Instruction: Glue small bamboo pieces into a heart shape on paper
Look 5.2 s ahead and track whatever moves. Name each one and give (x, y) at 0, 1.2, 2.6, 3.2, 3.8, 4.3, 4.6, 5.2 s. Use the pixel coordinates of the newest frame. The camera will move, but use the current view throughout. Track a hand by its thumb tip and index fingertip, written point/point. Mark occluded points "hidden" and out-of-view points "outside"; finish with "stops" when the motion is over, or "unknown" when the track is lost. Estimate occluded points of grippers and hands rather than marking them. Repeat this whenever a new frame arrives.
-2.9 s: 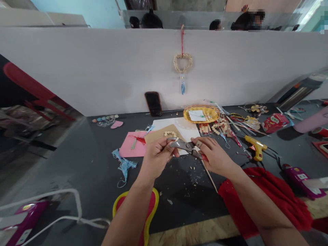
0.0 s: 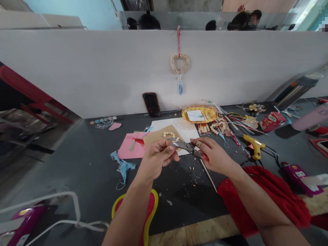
thin bamboo stick: (173, 142) (174, 140) (175, 143) (174, 153) (174, 142) (173, 145) (174, 146) (175, 141)
left hand: (179, 145)/(173, 152) (178, 143)/(178, 146) (178, 146)/(178, 150) (181, 153)/(174, 156) (176, 146)/(177, 150) (179, 147)/(174, 153) (181, 148)/(175, 154) (182, 144)/(180, 148)

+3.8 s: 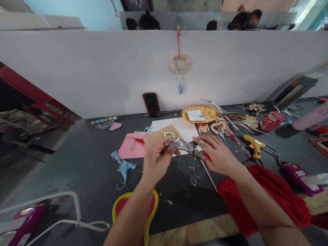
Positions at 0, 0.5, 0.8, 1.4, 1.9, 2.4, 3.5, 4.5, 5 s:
left hand: (176, 146)/(177, 149) (179, 147)/(174, 153) (181, 148)/(175, 154) (182, 143)/(180, 148) (180, 145)/(176, 151) (181, 149)/(174, 156) (178, 143)/(176, 150) (179, 144)/(179, 146) (179, 147)/(175, 149)

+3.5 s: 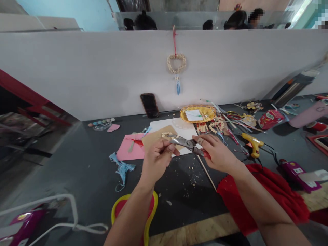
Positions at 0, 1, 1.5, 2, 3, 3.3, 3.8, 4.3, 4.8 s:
red-handled pruning shears: (193, 146) (192, 146) (188, 147) (185, 145) (185, 146) (185, 147) (189, 146) (191, 147) (192, 149)
right hand: (205, 151)/(192, 137) (206, 152)/(192, 138) (200, 153)/(189, 140) (198, 150)/(188, 138) (199, 152)/(188, 138) (197, 153)/(187, 141) (202, 152)/(190, 137) stops

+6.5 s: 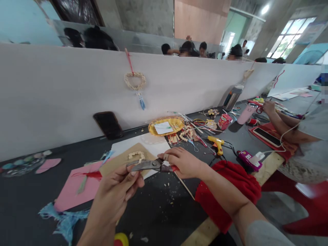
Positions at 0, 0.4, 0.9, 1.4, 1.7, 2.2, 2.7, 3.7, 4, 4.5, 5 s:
thin bamboo stick: (139, 163) (139, 163) (138, 163) (136, 168) (138, 161) (136, 167) (135, 169) (138, 163) (136, 164) (136, 169) (135, 170)
left hand: (143, 169)/(140, 174) (137, 166)/(138, 168) (143, 169)/(141, 173) (142, 171)/(138, 178) (140, 165)/(140, 167) (141, 168)/(136, 177) (139, 172)/(136, 180) (139, 168)/(138, 176) (140, 168)/(139, 174) (140, 175)/(136, 182) (140, 173)/(136, 180)

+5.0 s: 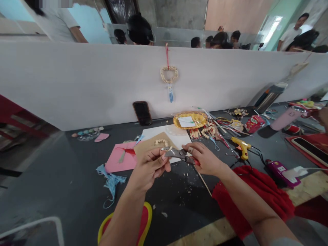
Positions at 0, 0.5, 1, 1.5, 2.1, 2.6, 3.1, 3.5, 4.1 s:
red-handled pruning shears: (186, 155) (187, 156) (221, 151) (210, 151) (215, 155) (215, 155) (215, 155) (215, 155) hidden
thin bamboo stick: (167, 152) (163, 153) (166, 154) (168, 160) (175, 159) (178, 155) (179, 155) (178, 156) (176, 153)
left hand: (172, 156)/(167, 161) (166, 156)/(164, 162) (168, 156)/(167, 161) (179, 157)/(178, 162) (178, 155)/(176, 158) (178, 155)/(177, 157) (179, 155)/(177, 159) (179, 155)/(179, 158) (173, 155)/(174, 154)
right hand: (195, 160)/(181, 148) (197, 159)/(182, 146) (220, 157)/(218, 146) (207, 153)/(205, 152) (186, 152)/(184, 155) (184, 153)/(183, 156) (183, 153)/(183, 157) (184, 152)/(183, 157) (192, 150)/(195, 159)

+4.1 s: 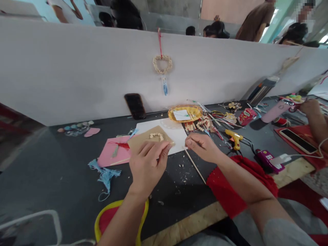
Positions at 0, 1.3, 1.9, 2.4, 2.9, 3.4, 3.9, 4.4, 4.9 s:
red-handled pruning shears: hidden (198, 123) (174, 142) (173, 144) (174, 144) (173, 145) (175, 146) (176, 146) (179, 147)
thin bamboo stick: (171, 145) (157, 140) (154, 135) (156, 136) (156, 137) (155, 137) (157, 139) (158, 139) (160, 143)
left hand: (167, 147)/(169, 146) (158, 141)/(160, 140) (155, 137)/(157, 136) (157, 138)/(158, 138) (156, 138)/(159, 138) (156, 138)/(159, 142) (158, 140)/(160, 144) (158, 141)/(161, 149) (166, 141)/(162, 152)
right hand: (186, 141)/(189, 150) (192, 140)/(189, 131) (186, 149)/(178, 145) (185, 150)/(177, 146) (185, 150)/(177, 148) (184, 151)/(176, 149) (183, 154)/(175, 137) (185, 152)/(175, 139) (185, 151)/(174, 141)

